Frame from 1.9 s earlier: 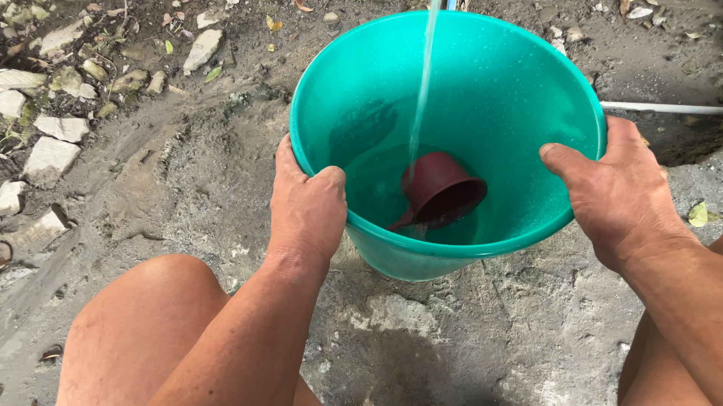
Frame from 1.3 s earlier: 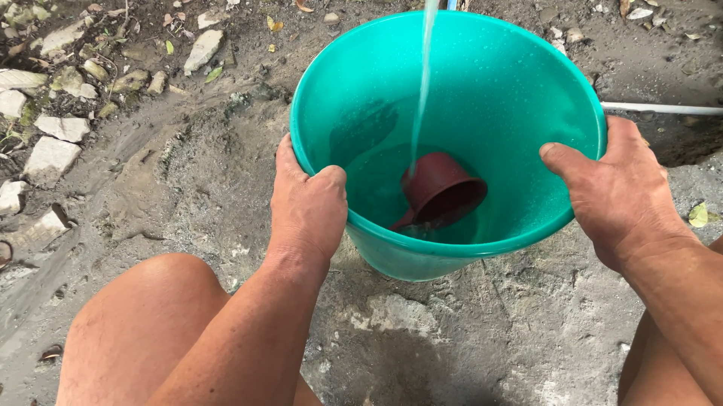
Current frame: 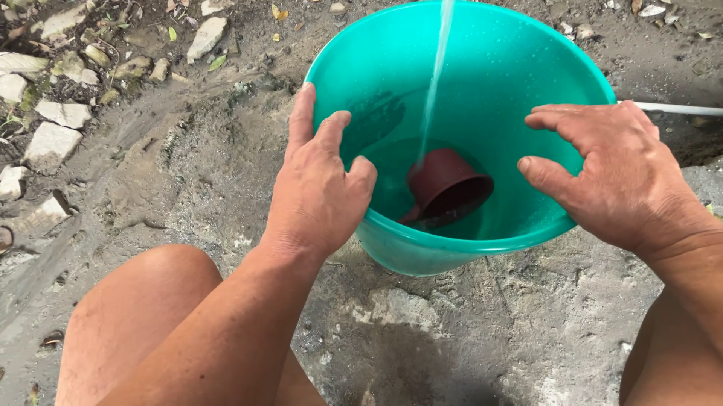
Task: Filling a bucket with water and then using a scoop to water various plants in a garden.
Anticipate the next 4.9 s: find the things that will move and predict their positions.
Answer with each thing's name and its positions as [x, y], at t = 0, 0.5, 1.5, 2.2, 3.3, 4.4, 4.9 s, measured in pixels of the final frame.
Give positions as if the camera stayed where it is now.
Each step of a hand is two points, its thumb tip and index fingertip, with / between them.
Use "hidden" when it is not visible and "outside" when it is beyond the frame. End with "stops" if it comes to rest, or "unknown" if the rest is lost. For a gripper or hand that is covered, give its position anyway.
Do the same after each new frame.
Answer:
left hand: [359, 162]/[342, 113] [363, 157]/[345, 119] [356, 157]/[346, 133] [355, 158]/[348, 130] [362, 158]/[353, 125] stops
right hand: [525, 168]/[538, 118] [521, 172]/[536, 103] [519, 159]/[552, 91] [523, 155]/[557, 90] [533, 153]/[559, 90] [537, 152]/[554, 100] [537, 151]/[553, 100]

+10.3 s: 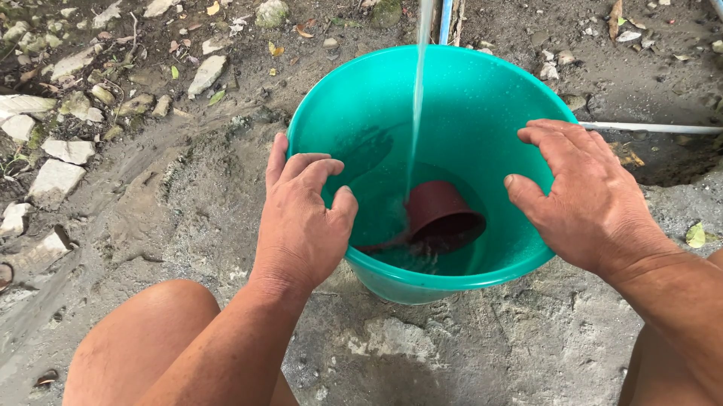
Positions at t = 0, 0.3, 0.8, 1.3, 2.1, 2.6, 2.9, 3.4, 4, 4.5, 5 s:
left hand: [341, 195]/[338, 169] [341, 195]/[338, 167] [341, 195]/[338, 169] [341, 195]/[337, 168] [341, 195]/[337, 168] [341, 197]/[337, 167] [341, 197]/[335, 167] [341, 199]/[334, 167] [342, 201]/[331, 159] [325, 209]/[328, 159] [326, 209]/[329, 160]

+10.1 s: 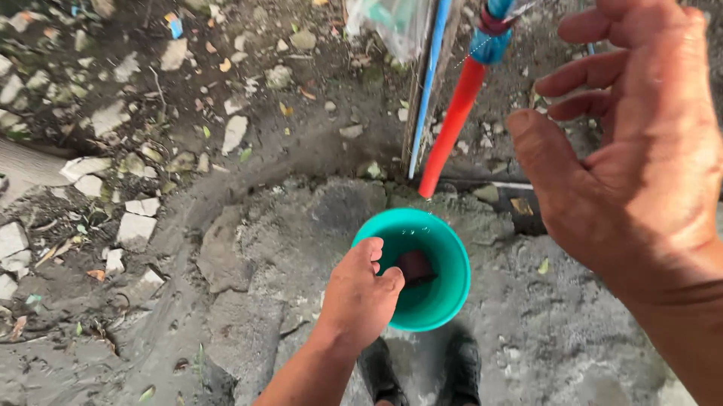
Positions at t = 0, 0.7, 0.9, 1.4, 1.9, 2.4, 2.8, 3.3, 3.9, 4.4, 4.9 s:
green plastic bucket: [412, 270] [412, 270] [412, 270] [412, 270] [407, 264] [408, 266] [423, 272] [522, 318] outside hidden hidden
dark red plastic scoop: [413, 268] [413, 268] [413, 268] [413, 268] [413, 268] [413, 268] [413, 268] [475, 298] [559, 338] [598, 372] outside
left hand: [395, 271]/[377, 242] [393, 308]/[375, 285] [389, 313]/[372, 293] [381, 302]/[377, 307] [371, 292]/[369, 293] [391, 254]/[390, 256] [430, 261]/[435, 274] [556, 299]/[548, 323] outside unknown
right hand: [519, 125]/[582, 29] [452, 309]/[465, 270] [449, 316]/[465, 284] [445, 295]/[469, 287] [446, 292]/[451, 292] [438, 291]/[453, 272] [454, 286]/[455, 273] [510, 347]/[501, 335] outside outside outside

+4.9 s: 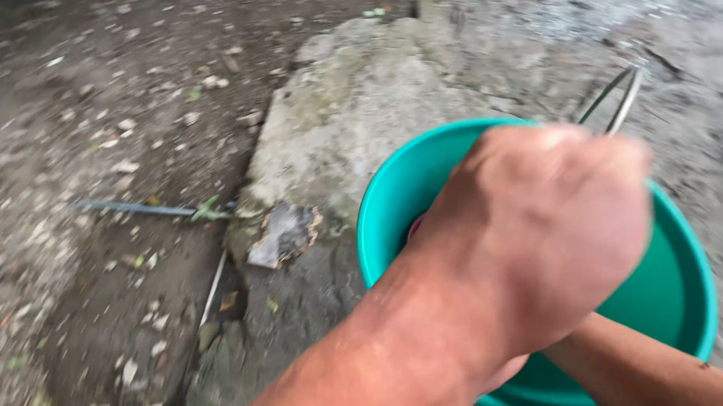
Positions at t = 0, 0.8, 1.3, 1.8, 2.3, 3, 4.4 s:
green plastic bucket: [534, 271] outside outside outside outside outside outside
dark red plastic scoop: [418, 229] [544, 201] [596, 149] [666, 68] outside outside outside
left hand: [588, 215]/[586, 214] outside outside outside outside outside outside
right hand: [486, 383]/[482, 374] [543, 245]/[540, 245] [618, 139]/[612, 143] outside outside outside outside

